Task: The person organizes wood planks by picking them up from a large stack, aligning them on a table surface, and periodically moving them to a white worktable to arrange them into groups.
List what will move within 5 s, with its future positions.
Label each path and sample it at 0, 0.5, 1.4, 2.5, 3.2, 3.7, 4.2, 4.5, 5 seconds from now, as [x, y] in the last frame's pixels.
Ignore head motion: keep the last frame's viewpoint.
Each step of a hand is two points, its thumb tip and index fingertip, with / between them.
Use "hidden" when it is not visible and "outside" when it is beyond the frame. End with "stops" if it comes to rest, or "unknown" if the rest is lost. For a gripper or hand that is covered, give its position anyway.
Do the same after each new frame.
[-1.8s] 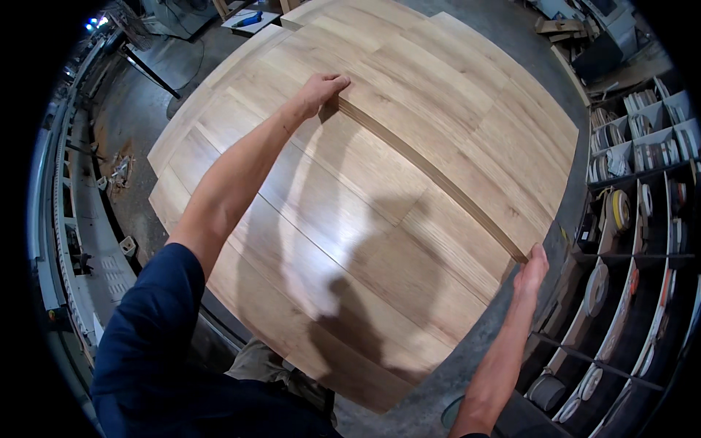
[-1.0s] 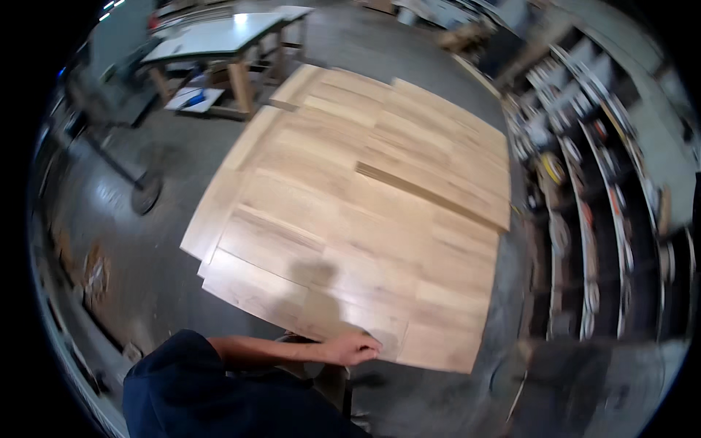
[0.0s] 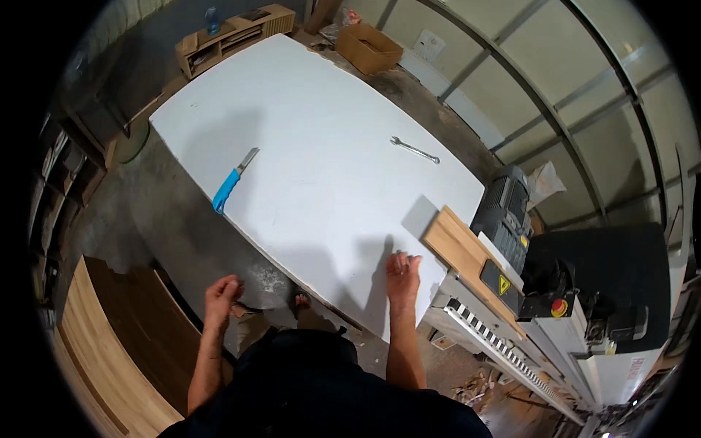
short wood plank: [466, 254] [387, 236] [334, 241] hidden hidden hidden hidden hidden hidden
short wood plank: hidden [478, 268] [443, 267] [379, 261] [385, 264] [403, 272] [410, 289] stops
short wood plank: hidden hidden hidden hidden [531, 339] [531, 339] [531, 339] [473, 266] [381, 254]
left hand: [232, 282]/[236, 278] [322, 249]/[312, 231] [384, 266]/[383, 257] [310, 251]/[319, 229] [308, 260]/[311, 237] [310, 264]/[310, 236] [360, 276]/[362, 259] [383, 277]/[384, 264] [334, 246]/[337, 236]
right hand: [417, 257]/[407, 255] [375, 251]/[375, 243] [407, 268]/[404, 259] [393, 294]/[402, 290] [393, 290]/[399, 284] [408, 291]/[416, 284] [473, 272]/[448, 267] [456, 264]/[447, 262] [432, 281]/[428, 280]

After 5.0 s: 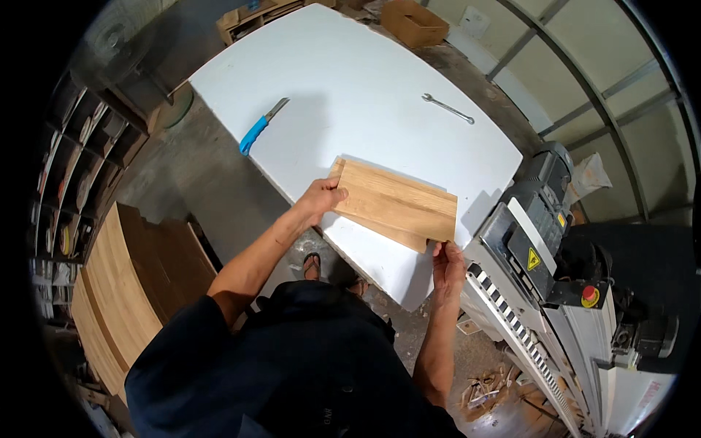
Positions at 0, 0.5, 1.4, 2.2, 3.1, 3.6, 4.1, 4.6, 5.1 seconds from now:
short wood plank: [395, 203] [386, 204] [388, 200] [380, 204] [380, 204] [380, 204] [380, 204] hidden hidden
short wood plank: hidden hidden hidden hidden [520, 277] [503, 236] [426, 212] [390, 207] [389, 207]
left hand: [350, 192]/[355, 185] [350, 195]/[349, 179] [347, 198]/[345, 175] [309, 185]/[309, 173] [339, 188]/[342, 181] [358, 197]/[361, 190] [373, 198]/[380, 185] [342, 183]/[335, 181] [336, 188]/[336, 182]
right hand: [452, 243]/[448, 242] [430, 250]/[440, 247] [439, 239]/[439, 245] [438, 244]/[435, 243] [488, 243]/[471, 239] [492, 233]/[477, 228] [428, 234]/[427, 227] [440, 239]/[446, 241] [416, 227]/[418, 230]

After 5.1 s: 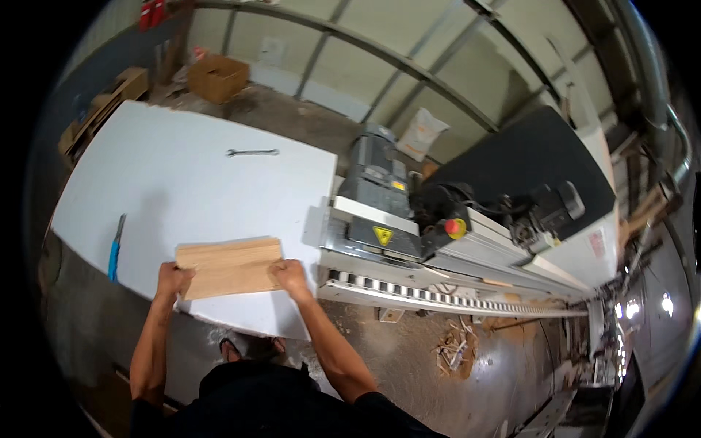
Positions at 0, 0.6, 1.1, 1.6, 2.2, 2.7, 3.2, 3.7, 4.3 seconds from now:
short wood plank: hidden [479, 279] [479, 279] [479, 279] [479, 279] [345, 238] [220, 275] [190, 290] [172, 273]
left hand: [194, 273]/[192, 268] [184, 268]/[182, 266] [199, 252]/[189, 235] [303, 253]/[296, 247] [328, 240]/[307, 226] [303, 232]/[301, 231] [186, 275]/[188, 269] [197, 268]/[190, 268] [188, 284]/[168, 256]
right hand: [273, 268]/[277, 269] [270, 275]/[274, 269] [288, 284]/[291, 280] [288, 292]/[290, 285] [288, 294]/[289, 286] [293, 293]/[292, 286] [305, 273]/[296, 273] [275, 266]/[277, 271] [277, 279]/[288, 257]

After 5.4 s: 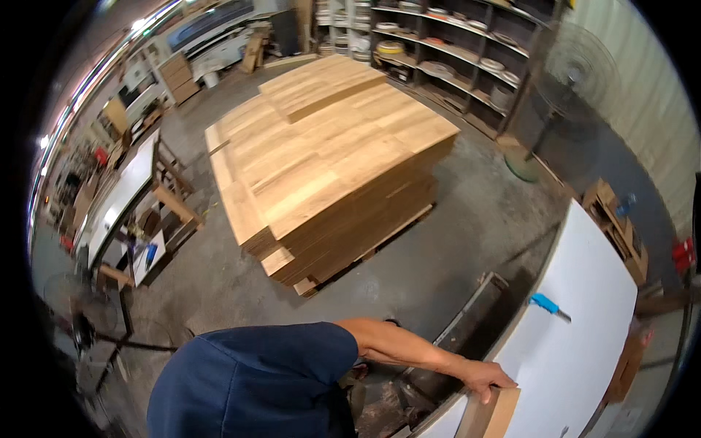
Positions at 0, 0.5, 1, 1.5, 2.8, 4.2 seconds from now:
short wood plank: [491, 413] [353, 342] [212, 224] [207, 155] [239, 111] [248, 113]
left hand: [483, 404]/[516, 383] [346, 323]/[358, 295] [211, 244]/[216, 242] [197, 174]/[200, 178] [226, 124]/[229, 130] [239, 115]/[246, 114]
right hand: outside [426, 397]/[430, 398] [275, 225]/[280, 225] [242, 139]/[243, 142] [269, 102]/[274, 104] [245, 118]/[253, 124]

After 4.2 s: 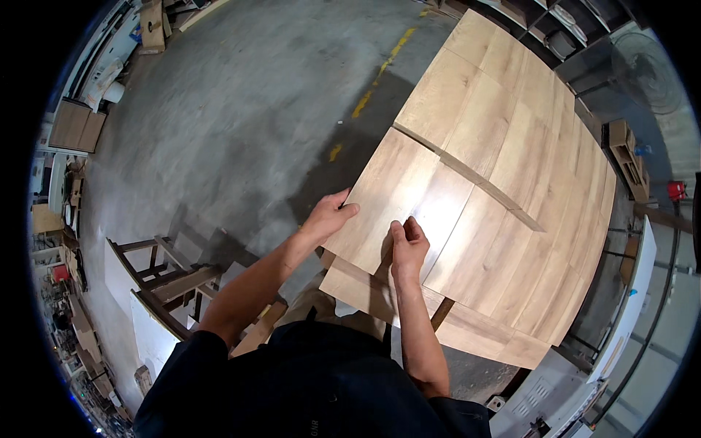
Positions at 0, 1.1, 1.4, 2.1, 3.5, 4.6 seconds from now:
narrow stack of wood planks: [370, 293] [370, 293] [370, 293] [370, 293] [387, 290] [406, 285]
left hand: [355, 208]/[362, 195] [363, 195]/[369, 188] [358, 195]/[361, 185] [368, 191]/[374, 186] [344, 267]/[342, 258] [357, 261]/[352, 249]
right hand: [397, 221]/[407, 218] [404, 219]/[410, 213] [404, 220]/[410, 209] [395, 219]/[405, 213] [456, 321]/[482, 315] [448, 335]/[469, 327]

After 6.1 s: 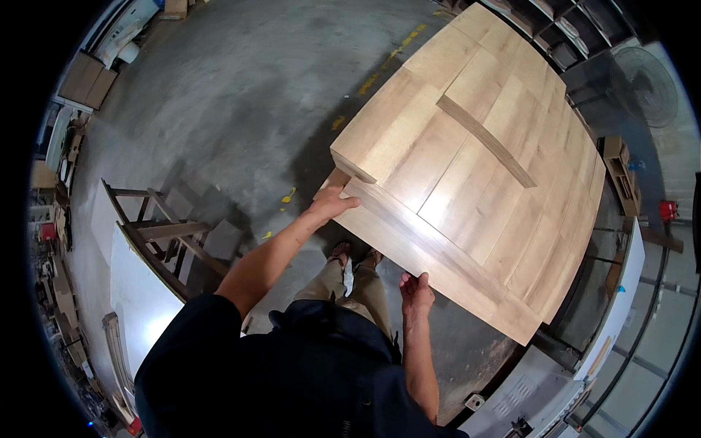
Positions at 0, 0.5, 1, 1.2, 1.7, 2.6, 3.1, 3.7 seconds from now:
left hand: [357, 202]/[353, 195] [355, 201]/[351, 194] [351, 198]/[348, 187] [333, 191]/[333, 191] [328, 244]/[330, 256] [494, 365]/[493, 355] [550, 351]/[549, 343] [592, 361]/[591, 357]
right hand: [427, 273]/[415, 272] [426, 272]/[412, 273] [428, 277]/[412, 277] [427, 297]/[413, 297] [433, 351]/[427, 351] [521, 385]/[517, 382] [563, 387]/[561, 385] [584, 376]/[584, 369]

